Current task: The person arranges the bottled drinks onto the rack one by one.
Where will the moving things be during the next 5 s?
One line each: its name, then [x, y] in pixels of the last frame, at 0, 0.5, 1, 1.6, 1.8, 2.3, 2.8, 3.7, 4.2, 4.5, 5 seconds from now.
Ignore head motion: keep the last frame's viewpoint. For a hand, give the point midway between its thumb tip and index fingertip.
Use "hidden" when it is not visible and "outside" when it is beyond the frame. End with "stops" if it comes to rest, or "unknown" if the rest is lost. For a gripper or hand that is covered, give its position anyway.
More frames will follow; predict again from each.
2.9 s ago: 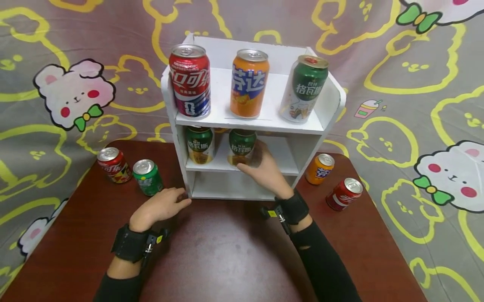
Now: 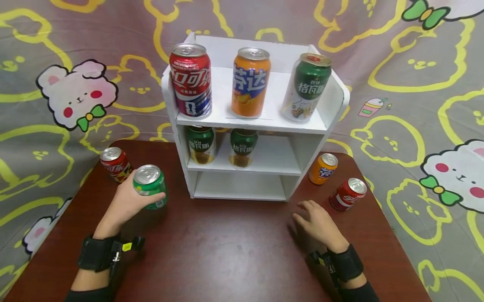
bright green Sprite can: [150, 186] [172, 183] [210, 174] [258, 170] [270, 169] [287, 163] [287, 153] [286, 149] stops
left hand: [156, 181] [178, 178] [218, 172] [265, 170] [275, 167] [291, 162] [291, 154] [289, 145] [289, 142] [289, 140] [282, 148]

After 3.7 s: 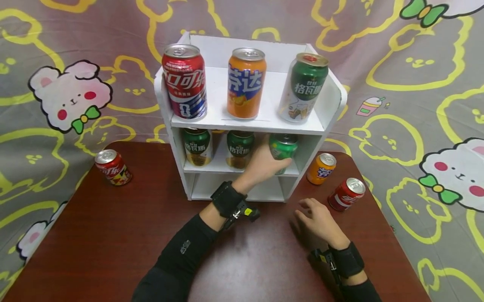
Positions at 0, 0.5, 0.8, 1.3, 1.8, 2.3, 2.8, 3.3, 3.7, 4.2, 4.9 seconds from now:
left hand: [286, 146] [287, 143] [286, 141] [279, 149] [280, 149] [280, 147] [279, 149] [280, 150] [281, 150] [282, 149] [279, 155]

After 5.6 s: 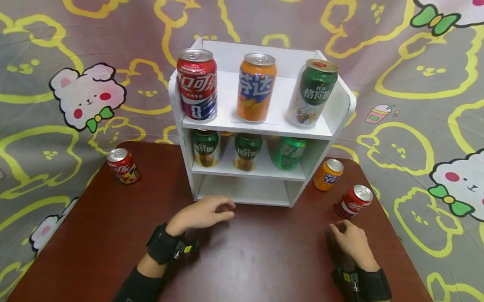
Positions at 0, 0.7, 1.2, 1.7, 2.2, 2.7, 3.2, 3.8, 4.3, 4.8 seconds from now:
red Coca-Cola can: [353, 202] [354, 201] [356, 200] [353, 200] [337, 205] [329, 211] [311, 213] [282, 208] [262, 201] [249, 195]
left hand: [234, 212] [189, 197] [181, 187] stops
right hand: [334, 227] [356, 203] [358, 197] [355, 197] [336, 202] [324, 209] [306, 212] [275, 208] [256, 203] [243, 201]

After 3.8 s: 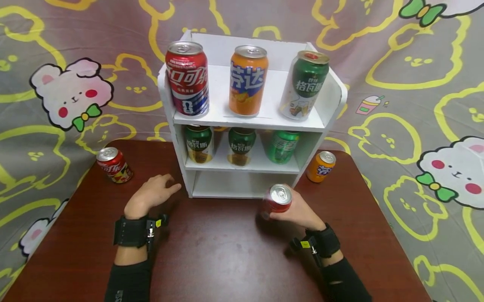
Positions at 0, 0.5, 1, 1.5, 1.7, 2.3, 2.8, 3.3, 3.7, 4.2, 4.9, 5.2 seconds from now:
red Coca-Cola can: [277, 201] [256, 196] [244, 190] [236, 188] [236, 187] [229, 185] [221, 184] [213, 182] [209, 181] stops
right hand: [270, 202] [251, 198] [238, 196] [230, 190] [229, 190] [223, 190] [215, 188] [207, 185] [203, 182] stops

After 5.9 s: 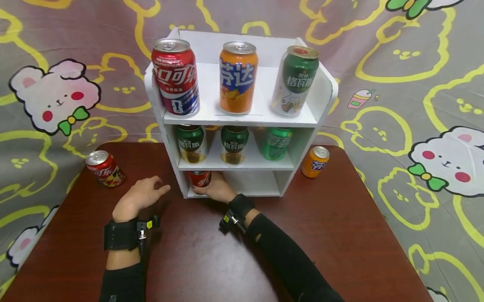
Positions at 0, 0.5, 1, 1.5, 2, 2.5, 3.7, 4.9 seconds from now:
right hand: [195, 180] [194, 178] [193, 179] [194, 180] [193, 178] [194, 179] [195, 178] [240, 214]

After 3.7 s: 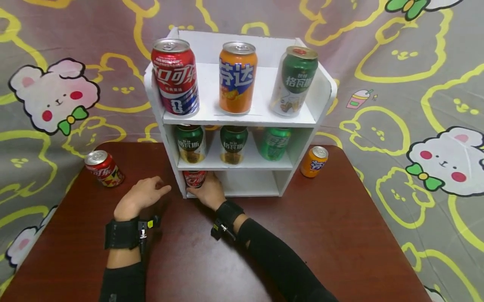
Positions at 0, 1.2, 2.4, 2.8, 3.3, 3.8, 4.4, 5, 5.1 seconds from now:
orange Fanta can: [314, 162] [314, 162] [314, 162] [316, 160] [316, 161] [314, 168] [310, 186] [300, 199] [294, 200]
right hand: [194, 178] [239, 214] [316, 167] [316, 154] [314, 157] [312, 165] [306, 183] [293, 200] [288, 202]

